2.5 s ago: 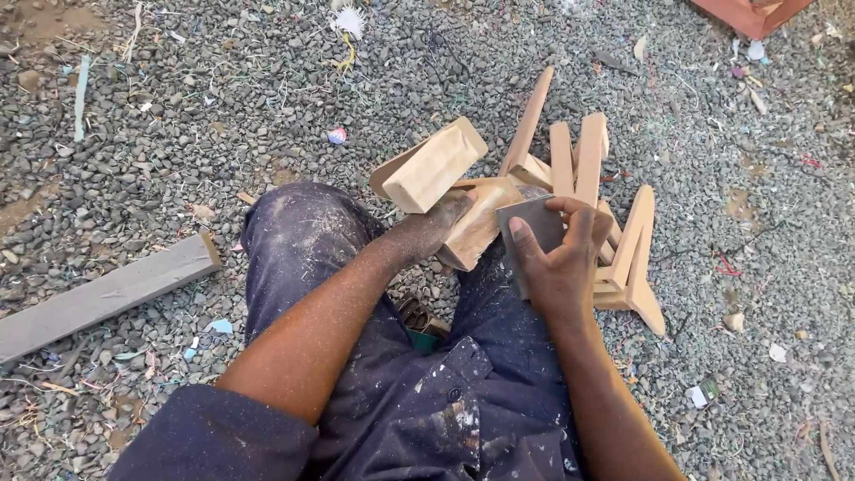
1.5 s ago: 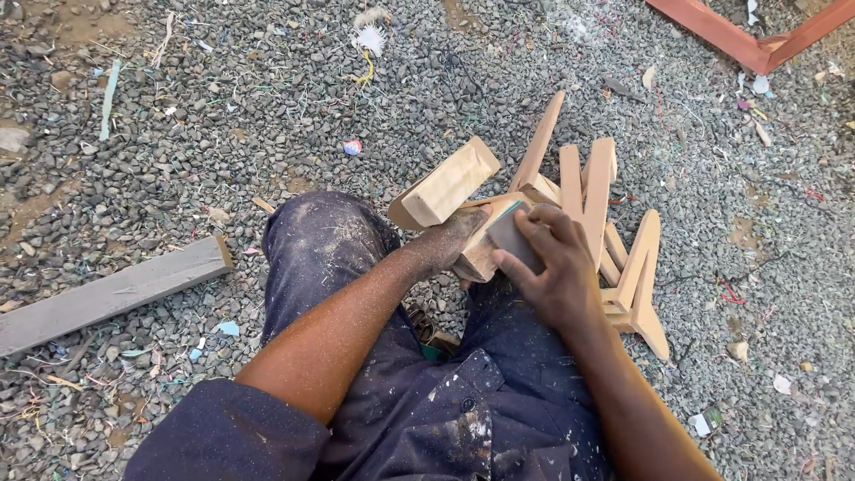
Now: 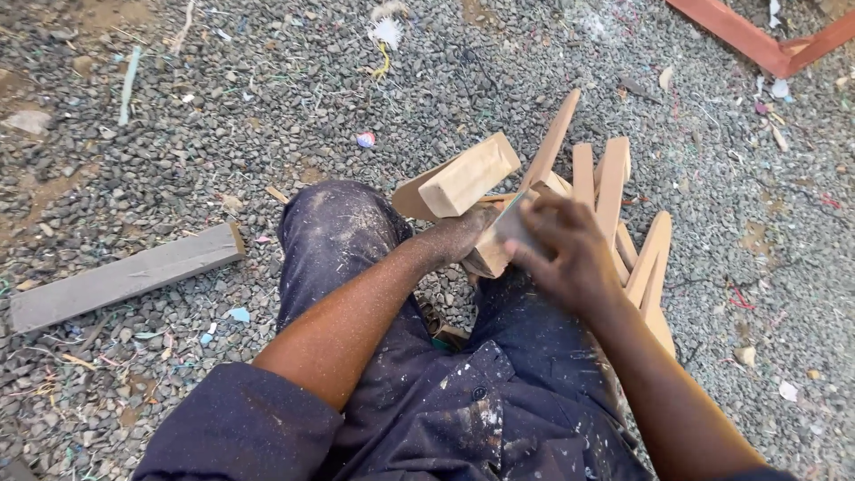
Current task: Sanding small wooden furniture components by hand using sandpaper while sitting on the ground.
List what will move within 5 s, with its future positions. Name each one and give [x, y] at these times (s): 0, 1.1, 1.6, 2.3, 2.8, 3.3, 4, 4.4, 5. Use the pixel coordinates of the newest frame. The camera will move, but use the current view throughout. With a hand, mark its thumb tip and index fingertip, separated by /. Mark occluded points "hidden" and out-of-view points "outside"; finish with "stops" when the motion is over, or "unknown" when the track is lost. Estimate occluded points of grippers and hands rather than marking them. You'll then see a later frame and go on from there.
V-shaped wooden furniture part with two end blocks: [478, 202] [482, 203] [483, 212] [478, 211] [481, 213] [482, 212] [481, 216] [483, 221] [486, 212]
folded grey sandpaper with green backing: [524, 227] [576, 220] [561, 212] [557, 220] [563, 236] [569, 255] [541, 208] [548, 217] [560, 207]
left hand: [523, 210]/[505, 238] [516, 209]/[499, 235] [507, 229]/[492, 215] [519, 247]/[490, 209] [508, 247]/[499, 218] [521, 248]/[508, 216] [500, 229]/[511, 230] [499, 212]/[511, 221] [508, 207]/[514, 223]
right hand: [505, 255]/[520, 209] [562, 219]/[595, 179] [529, 207]/[573, 167] [538, 241]/[559, 192] [551, 257]/[566, 215] [548, 276]/[571, 226] [515, 198]/[548, 162] [517, 214]/[546, 184] [538, 189]/[566, 174]

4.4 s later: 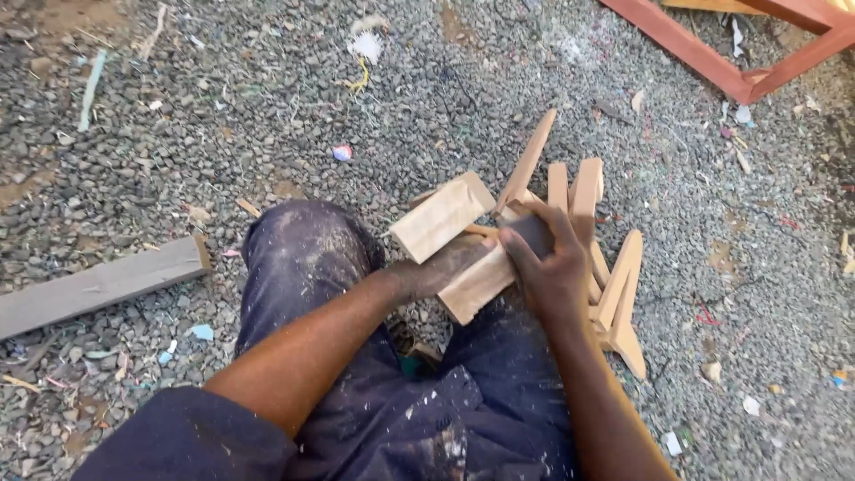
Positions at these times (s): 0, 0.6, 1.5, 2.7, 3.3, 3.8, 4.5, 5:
V-shaped wooden furniture part with two end blocks: [462, 240] [466, 232] [456, 223] stops
folded grey sandpaper with green backing: [526, 240] [539, 231] [523, 244] [530, 236] [489, 286] [496, 303] [485, 333] [510, 278]
left hand: [478, 233]/[491, 241] [487, 229]/[493, 243] [474, 213]/[481, 223] [509, 227]/[499, 239] [507, 219]/[504, 238] [502, 220]/[495, 232] [489, 227]/[494, 247] [494, 223]/[493, 231]
right hand: [496, 237]/[525, 207] [517, 213]/[545, 198] [513, 210]/[548, 210] [527, 211]/[553, 207] [474, 253]/[502, 251] [479, 271]/[503, 264] [478, 289]/[506, 281] [512, 238]/[532, 238]

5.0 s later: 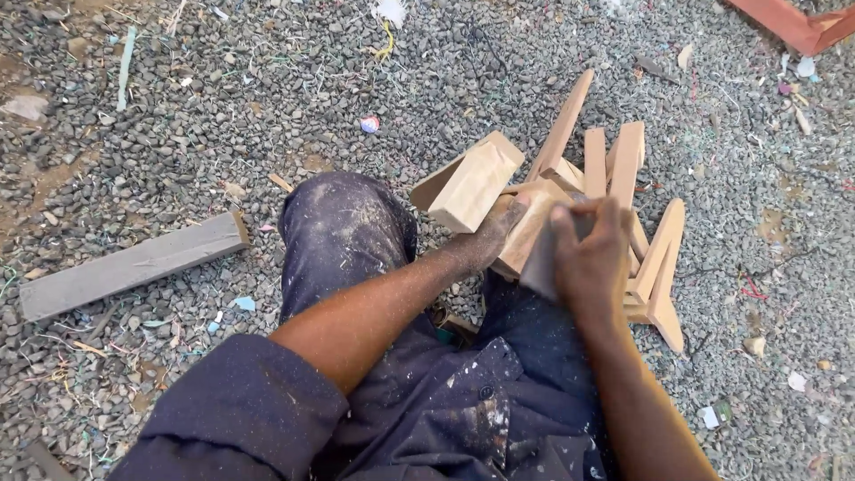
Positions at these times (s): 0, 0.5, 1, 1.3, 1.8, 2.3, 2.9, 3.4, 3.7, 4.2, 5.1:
V-shaped wooden furniture part with two end blocks: [498, 200] [492, 203] [496, 195] [472, 181] [483, 178] [479, 166] [470, 167] [461, 157] [470, 160] [470, 165] [442, 180]
folded grey sandpaper with green backing: [552, 254] [542, 261] [529, 275] [572, 262] [557, 306] [545, 315] [541, 313] [542, 313] [545, 311] [553, 309] [535, 226]
left hand: [534, 197]/[531, 206] [517, 197]/[511, 196] [543, 185]/[531, 203] [493, 169]/[519, 193] [495, 152]/[534, 204] [476, 142]/[523, 172] [496, 168]/[522, 179] [493, 165]/[508, 144] [466, 142]/[511, 160] [470, 148]/[508, 168] [470, 164]/[474, 166]
right hand: [554, 213]/[575, 212] [544, 215]/[567, 218] [515, 240]/[537, 228] [582, 217]/[582, 215] [542, 225]/[532, 234] [536, 228]/[531, 235] [534, 230]/[527, 235] [534, 231]/[527, 231] [554, 226]/[523, 235] [546, 269]/[535, 254] [539, 211]/[543, 183]

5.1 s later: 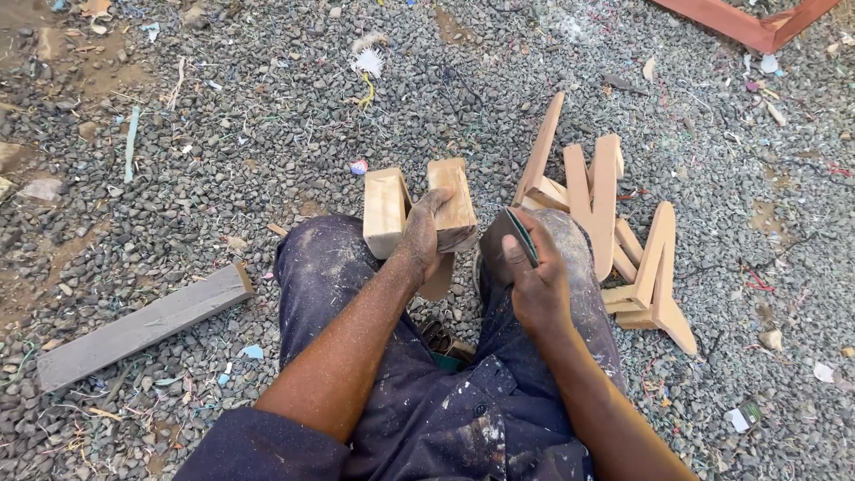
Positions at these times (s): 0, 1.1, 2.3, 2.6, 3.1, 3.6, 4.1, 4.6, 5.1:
V-shaped wooden furniture part with two end blocks: [423, 211] [428, 183] [472, 212] [459, 207] [508, 195] [487, 219] [526, 201] [530, 211] [516, 214]
folded grey sandpaper with green backing: [506, 246] [516, 246] [490, 270] [493, 271] [499, 263] [498, 274] [533, 262] [511, 234] [508, 237]
left hand: [447, 193]/[453, 195] [477, 185]/[449, 178] [465, 200]/[470, 204] [440, 175]/[454, 189] [414, 178]/[469, 193] [438, 184]/[469, 208] [423, 182]/[483, 220] [442, 179]/[507, 204] [451, 187]/[491, 209]
right hand: [507, 231]/[509, 205] [511, 235]/[514, 191] [465, 294]/[495, 232] [470, 290]/[498, 229] [470, 283]/[502, 222] [479, 275]/[508, 231] [516, 259]/[562, 212] [486, 235]/[533, 193] [488, 229]/[534, 196]

